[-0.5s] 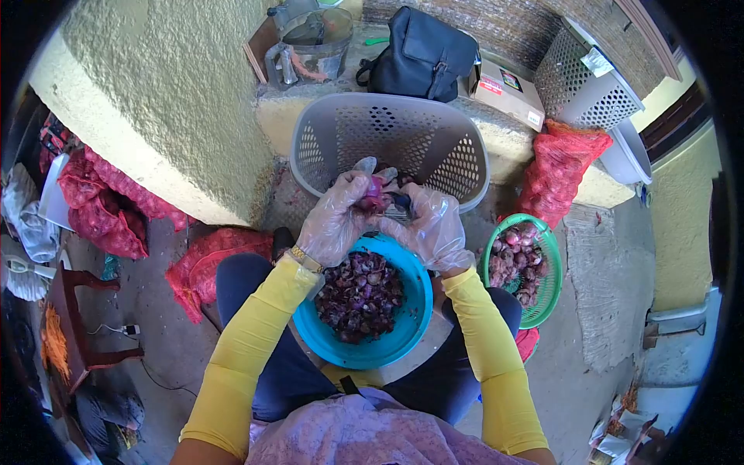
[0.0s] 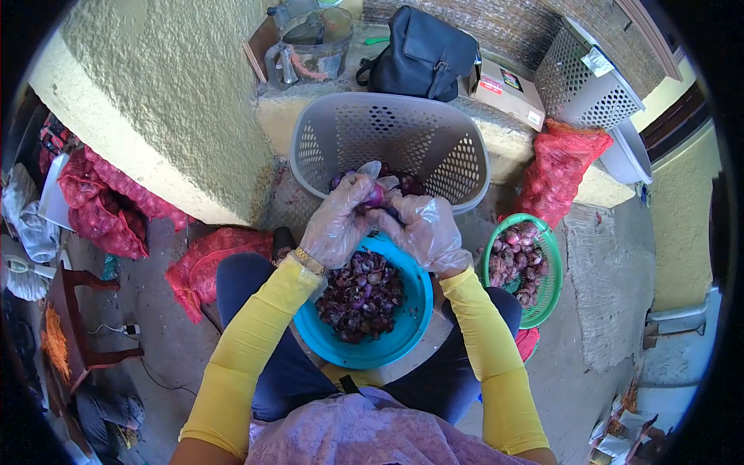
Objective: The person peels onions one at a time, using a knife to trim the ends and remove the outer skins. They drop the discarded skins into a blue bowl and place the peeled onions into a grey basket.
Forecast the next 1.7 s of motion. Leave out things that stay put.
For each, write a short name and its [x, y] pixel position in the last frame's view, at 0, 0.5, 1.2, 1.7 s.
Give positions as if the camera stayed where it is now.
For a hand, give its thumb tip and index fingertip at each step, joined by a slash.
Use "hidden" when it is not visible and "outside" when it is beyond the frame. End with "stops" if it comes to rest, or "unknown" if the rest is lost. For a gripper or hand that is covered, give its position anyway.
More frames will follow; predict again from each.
small dark-handled knife: [391, 212] [389, 233] [400, 200] [399, 205]
left hand: [362, 177]/[376, 171] [343, 166]/[370, 160] [361, 176]/[381, 164] [357, 175]/[378, 165]
right hand: [371, 220]/[387, 209] [369, 251]/[384, 230] [378, 218]/[392, 195] [378, 215]/[388, 193]

